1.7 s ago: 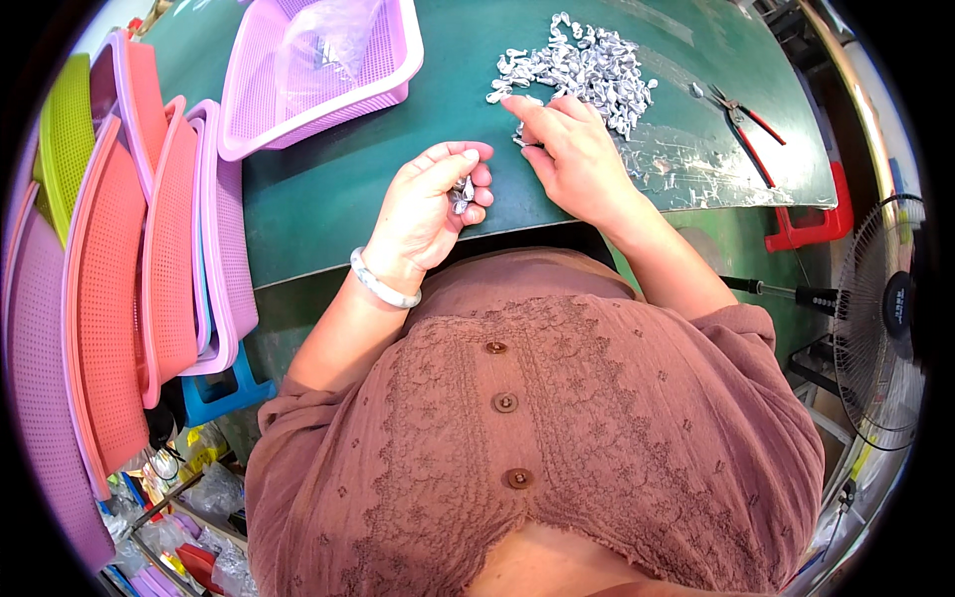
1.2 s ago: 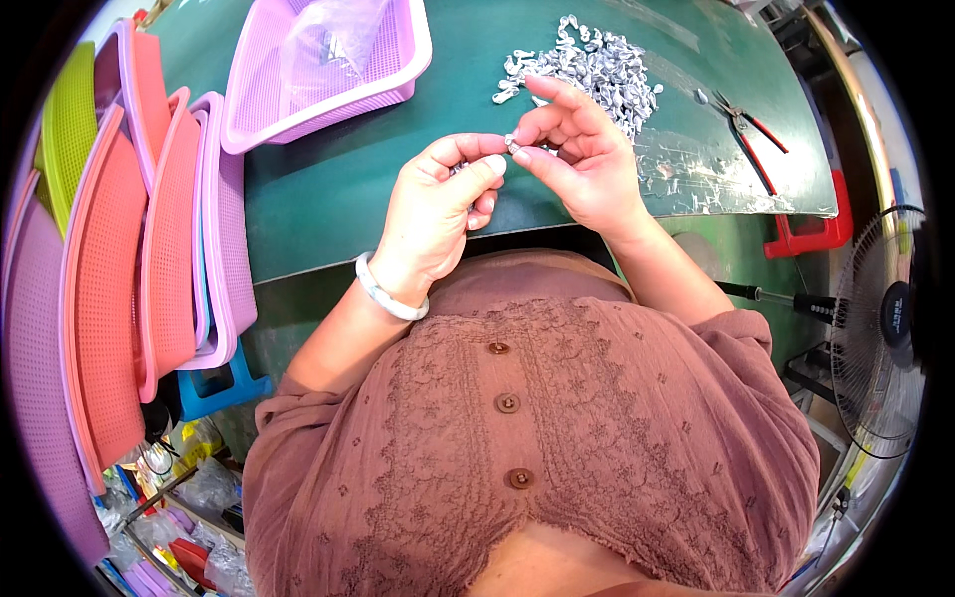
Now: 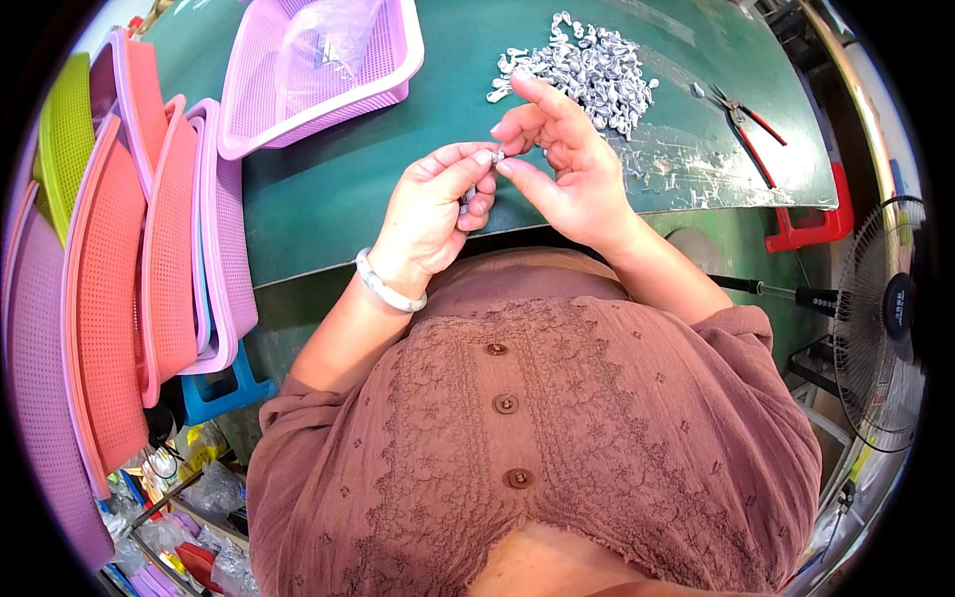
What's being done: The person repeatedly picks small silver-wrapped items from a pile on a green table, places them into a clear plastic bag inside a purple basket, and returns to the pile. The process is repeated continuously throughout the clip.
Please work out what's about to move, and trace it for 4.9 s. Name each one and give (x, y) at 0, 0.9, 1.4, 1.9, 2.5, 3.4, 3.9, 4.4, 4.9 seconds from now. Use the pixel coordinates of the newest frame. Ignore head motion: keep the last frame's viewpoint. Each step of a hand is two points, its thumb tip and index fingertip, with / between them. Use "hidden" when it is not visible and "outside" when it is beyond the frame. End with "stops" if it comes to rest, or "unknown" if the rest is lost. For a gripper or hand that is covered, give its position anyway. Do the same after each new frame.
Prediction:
handful of small silver pieces: (467, 199) (451, 183) (442, 183) (445, 186) (437, 169) (435, 168) (444, 179) (431, 179) (426, 175)
small silver piece: hidden (499, 147) (481, 144) (476, 152) (489, 145) (484, 146) (490, 151) (452, 144) (432, 157)
small silver piece: hidden (489, 134) (489, 134) (489, 134) hidden hidden hidden (472, 152) (472, 152)
left hand: (483, 155)/(497, 153) (448, 144)/(468, 146) (459, 142)/(467, 141) (464, 145)/(469, 140) (481, 149)/(483, 144) (480, 154)/(483, 139) (486, 162)/(485, 142) (440, 137)/(452, 145) (410, 144)/(433, 147)
right hand: (507, 165)/(515, 82) (517, 152)/(502, 106) (511, 145)/(488, 105) (509, 137)/(489, 88) (502, 152)/(493, 85) (502, 154)/(504, 82) (501, 158)/(501, 85) (496, 156)/(489, 90) (492, 157)/(472, 111)

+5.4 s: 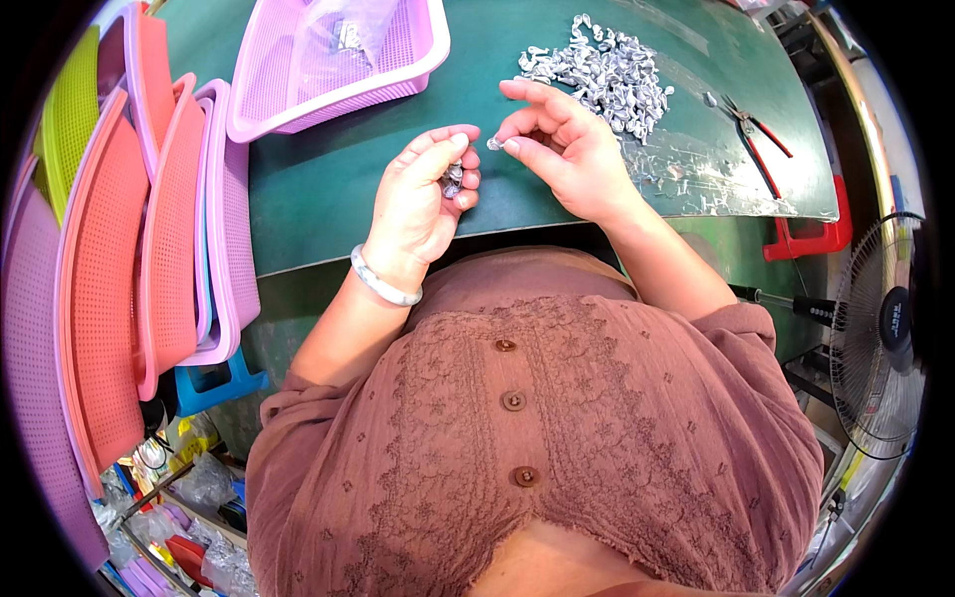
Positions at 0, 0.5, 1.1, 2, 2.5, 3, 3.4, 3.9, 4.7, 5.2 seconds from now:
handful of small silver pieces: (452, 179) (472, 189) (476, 194) (485, 194) (489, 185) (313, 81) hidden hidden hidden hidden
clear plastic bag: (346, 40) (346, 40) (346, 40) (346, 40) (346, 40) (346, 40) (348, 5) outside (285, 44) (275, 46)
left hand: (454, 133)/(469, 139) (485, 142)/(498, 165) (491, 149)/(503, 142) (494, 152)/(516, 144) (493, 137)/(514, 149) (311, 42)/(322, 37) outside outside outside (495, 130)/(484, 95)
right hand: (512, 142)/(505, 93) (517, 151)/(513, 84) (518, 163)/(518, 90) (522, 162)/(523, 90) (541, 153)/(539, 98) (549, 155)/(544, 119) (546, 159)/(540, 124) (542, 163)/(536, 130) (584, 100)/(576, 63) (525, 111)/(489, 79)

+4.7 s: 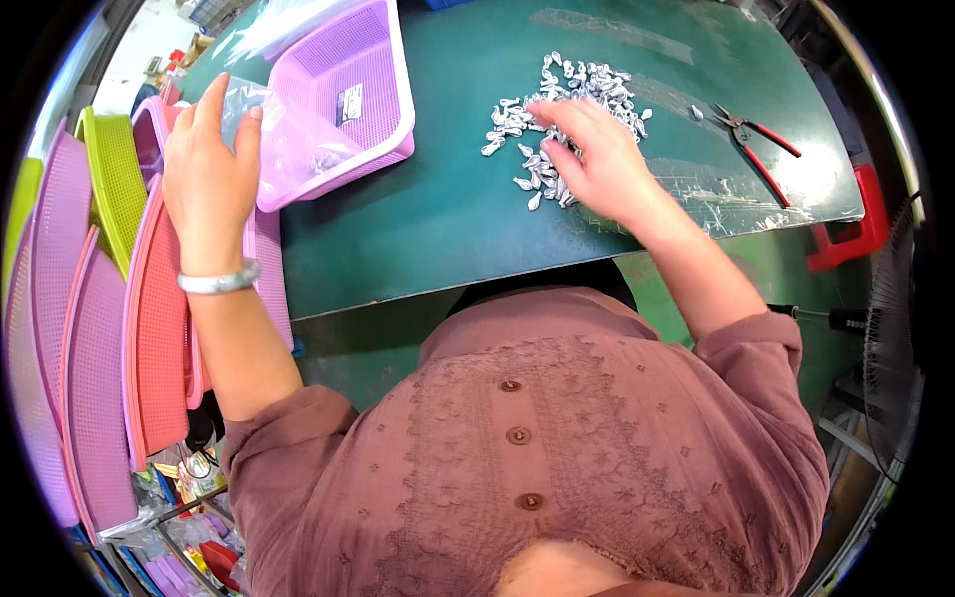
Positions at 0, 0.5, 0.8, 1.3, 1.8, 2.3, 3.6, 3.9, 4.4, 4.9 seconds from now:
small silver piece: hidden hidden hidden (493, 155) (485, 158) (480, 157) (478, 155) stops
left hand: (252, 110)/(227, 76) (479, 184)/(465, 154) (484, 190)/(475, 170) (486, 184)/(476, 171) (491, 171)/(488, 168) (475, 165)/(484, 159) (479, 164)/(477, 156) (481, 166)/(477, 158) (475, 159)/(474, 155) (468, 163)/(472, 160)
right hand: (551, 145)/(534, 111) (506, 162)/(468, 138) (510, 168)/(471, 139) (508, 155)/(470, 126) (496, 164)/(457, 114) (496, 158)/(462, 101) (495, 154)/(465, 109) (493, 157)/(465, 110) (492, 152)/(464, 110) (493, 154)/(457, 115)

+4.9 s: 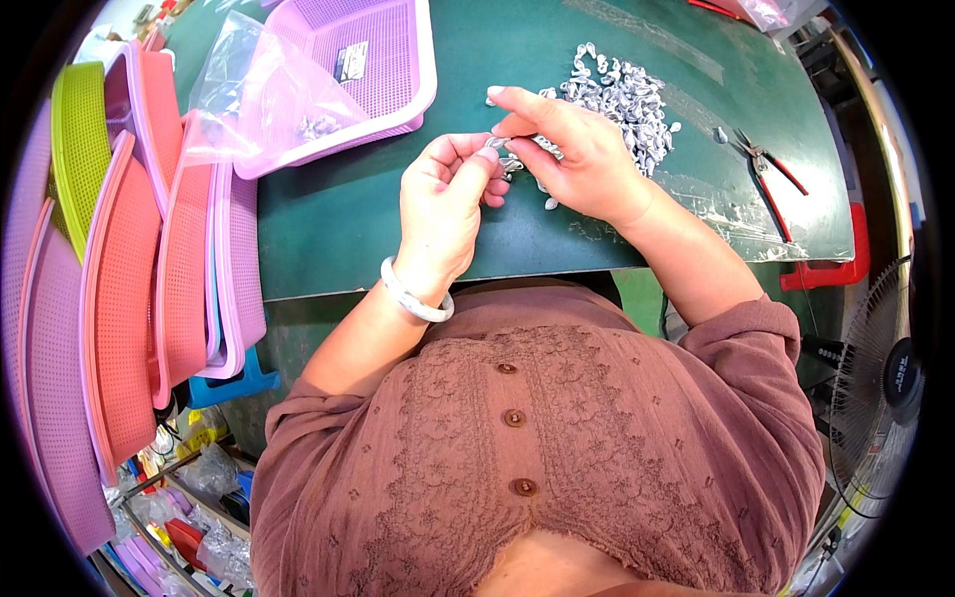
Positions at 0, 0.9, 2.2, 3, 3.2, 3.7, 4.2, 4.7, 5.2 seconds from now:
left hand: (489, 149)/(493, 145) (474, 150)/(490, 151) (484, 147)/(493, 154) (496, 149)/(495, 159) (499, 150)/(494, 160) (496, 163)/(494, 166) (491, 168)/(492, 160) (499, 163)/(495, 155) (500, 163)/(495, 154)
right hand: (519, 143)/(492, 95) (516, 150)/(491, 97) (516, 146)/(491, 89) (515, 146)/(488, 91) (517, 147)/(488, 91) (517, 155)/(486, 138) (512, 166)/(497, 151) (513, 160)/(503, 148) (515, 159)/(502, 145)

